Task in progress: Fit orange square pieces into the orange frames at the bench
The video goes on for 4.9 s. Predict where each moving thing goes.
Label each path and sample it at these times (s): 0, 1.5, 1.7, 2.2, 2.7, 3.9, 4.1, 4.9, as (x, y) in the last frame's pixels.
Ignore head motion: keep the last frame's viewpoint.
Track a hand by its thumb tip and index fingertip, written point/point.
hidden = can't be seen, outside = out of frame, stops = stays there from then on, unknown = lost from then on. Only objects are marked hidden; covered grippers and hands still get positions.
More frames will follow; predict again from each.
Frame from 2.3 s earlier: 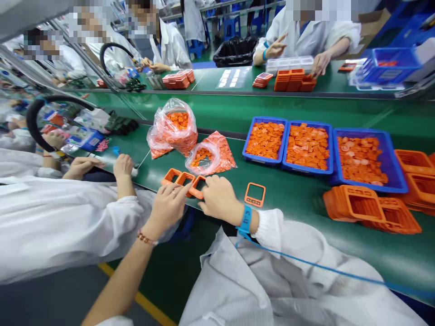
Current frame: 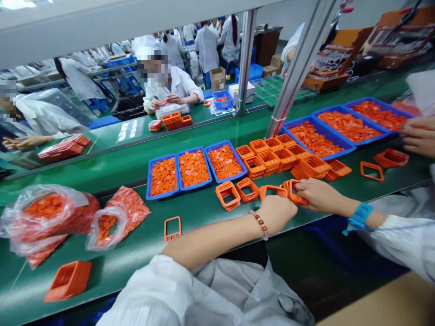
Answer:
stack of orange frames: (272, 193) (275, 179) (276, 177) (277, 176) (282, 177) stops
stack of orange frames: (295, 191) (294, 180) (295, 175) stops
left hand: (284, 210)/(285, 214) (285, 189)/(293, 171) (285, 189)/(293, 166) (293, 187)/(297, 166) (284, 185)/(280, 185) (282, 191)/(268, 169) (282, 190)/(269, 169) (288, 196)/(275, 177)
right hand: (296, 199)/(302, 200) (299, 184)/(297, 185) (297, 178)/(297, 181) (304, 182)/(304, 179) (302, 186)/(302, 183) (301, 198)/(292, 189) (299, 197)/(291, 189) (305, 197)/(298, 186)

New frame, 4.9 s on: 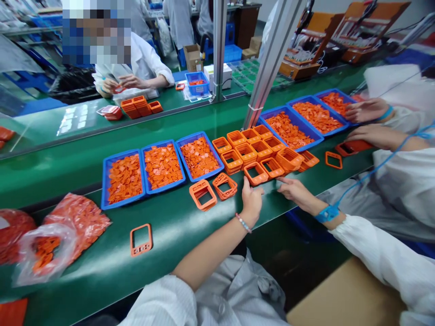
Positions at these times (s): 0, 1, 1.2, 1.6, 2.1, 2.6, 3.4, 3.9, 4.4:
stack of orange frames: (3, 321) (3, 321) (3, 321) (3, 321) outside outside (269, 174) (279, 164) (281, 164)
left hand: (263, 193)/(252, 172) (169, 270)/(179, 266) (125, 266)/(130, 251) outside outside outside (251, 189)/(252, 185) (278, 175)/(274, 170) (280, 177)/(276, 174)
right hand: (279, 191)/(273, 179) (275, 212)/(272, 216) (256, 238)/(255, 244) (208, 263)/(208, 270) (201, 259)/(202, 266) unknown

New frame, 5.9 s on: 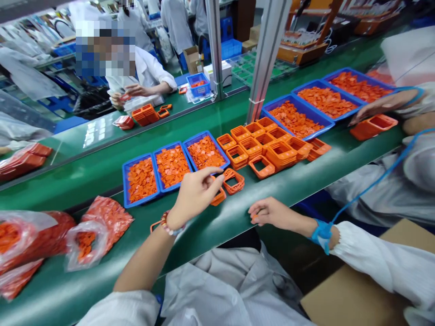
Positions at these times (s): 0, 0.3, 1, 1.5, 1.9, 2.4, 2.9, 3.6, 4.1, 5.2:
single orange frame: (160, 235) (160, 235) (162, 232) (122, 195) (116, 192) (120, 191) (128, 159) (150, 157) (138, 165) (133, 161)
small orange square piece: hidden hidden (166, 223) (137, 190) hidden hidden hidden hidden hidden hidden
left hand: (223, 178)/(224, 176) (175, 198)/(180, 196) (160, 222)/(158, 224) (122, 182)/(129, 178) (109, 178)/(120, 172) (112, 184)/(126, 176) (171, 177)/(171, 175) (153, 168)/(158, 171) (149, 172)/(153, 172) (146, 184)/(145, 184)
right hand: (255, 221)/(250, 216) (239, 184)/(240, 188) (163, 227)/(167, 222) (134, 197)/(142, 190) (134, 192)/(138, 190) (135, 195)/(138, 186) (139, 161)/(148, 156) (156, 159)/(162, 158) (142, 168)/(151, 168) (140, 173)/(151, 170)

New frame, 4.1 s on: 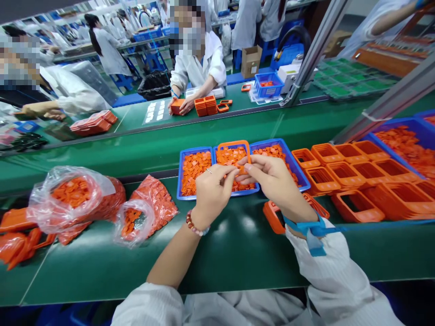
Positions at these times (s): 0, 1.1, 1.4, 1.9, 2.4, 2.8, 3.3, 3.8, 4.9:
single orange frame: (234, 161) (252, 158) (250, 158) (248, 161) (245, 159) (242, 161) (240, 164) (234, 168) (230, 170)
small orange square piece: hidden hidden hidden hidden hidden (219, 173) (232, 177) hidden hidden
left hand: (235, 171)/(238, 172) (200, 176)/(197, 176) (198, 178)/(197, 177) (206, 180)/(205, 176) (204, 172)/(205, 173) (218, 173)/(218, 170) (238, 181)/(230, 182) (236, 177)/(222, 183) (226, 173)/(223, 199)
right hand: (238, 167)/(240, 167) (245, 174)/(259, 174) (244, 175)/(257, 174) (242, 177)/(254, 175) (241, 176)/(249, 172) (242, 172)/(244, 170) (238, 176)/(240, 176) (236, 181)/(233, 183) (238, 187)/(241, 164)

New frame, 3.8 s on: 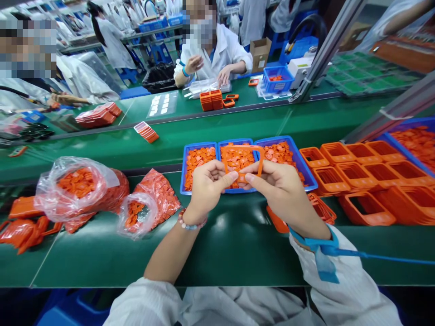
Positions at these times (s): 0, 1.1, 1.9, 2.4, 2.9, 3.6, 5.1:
single orange frame: (243, 163) (239, 165) (209, 210) (210, 215) stops
single orange frame: hidden hidden hidden hidden (307, 203) (233, 163) (280, 159)
left hand: (243, 173)/(228, 179) (234, 168)/(229, 196) (176, 156)/(199, 170) (189, 157)/(203, 170) (238, 183)/(232, 171) (236, 172)/(241, 173) (229, 165)/(230, 163)
right hand: (243, 177)/(240, 179) (245, 183)/(249, 160) (213, 224)/(206, 222) (296, 229)/(273, 197) (298, 213)/(289, 174) (276, 169)/(271, 165) (280, 172)/(284, 171)

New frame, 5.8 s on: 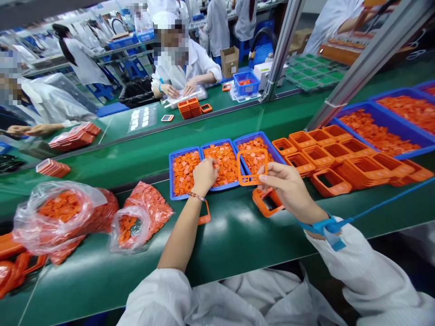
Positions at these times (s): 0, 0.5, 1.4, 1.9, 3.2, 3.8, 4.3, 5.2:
single orange frame: (252, 168) (248, 173) (246, 164) (216, 157) (215, 158) (226, 156) (224, 156) (226, 152)
left hand: (217, 168)/(215, 164) (215, 170)/(214, 167) (217, 165)/(216, 165) (215, 169)/(224, 168) (214, 170)/(208, 161) (197, 177)/(196, 175) (199, 171)/(197, 173) (224, 164)/(220, 162)
right hand: (257, 177)/(259, 178) (253, 184)/(255, 183) (249, 172)/(252, 173) (221, 165)/(222, 167) (215, 170)/(222, 166) (225, 168)/(232, 168) (222, 164)/(230, 163) (224, 163)/(228, 164)

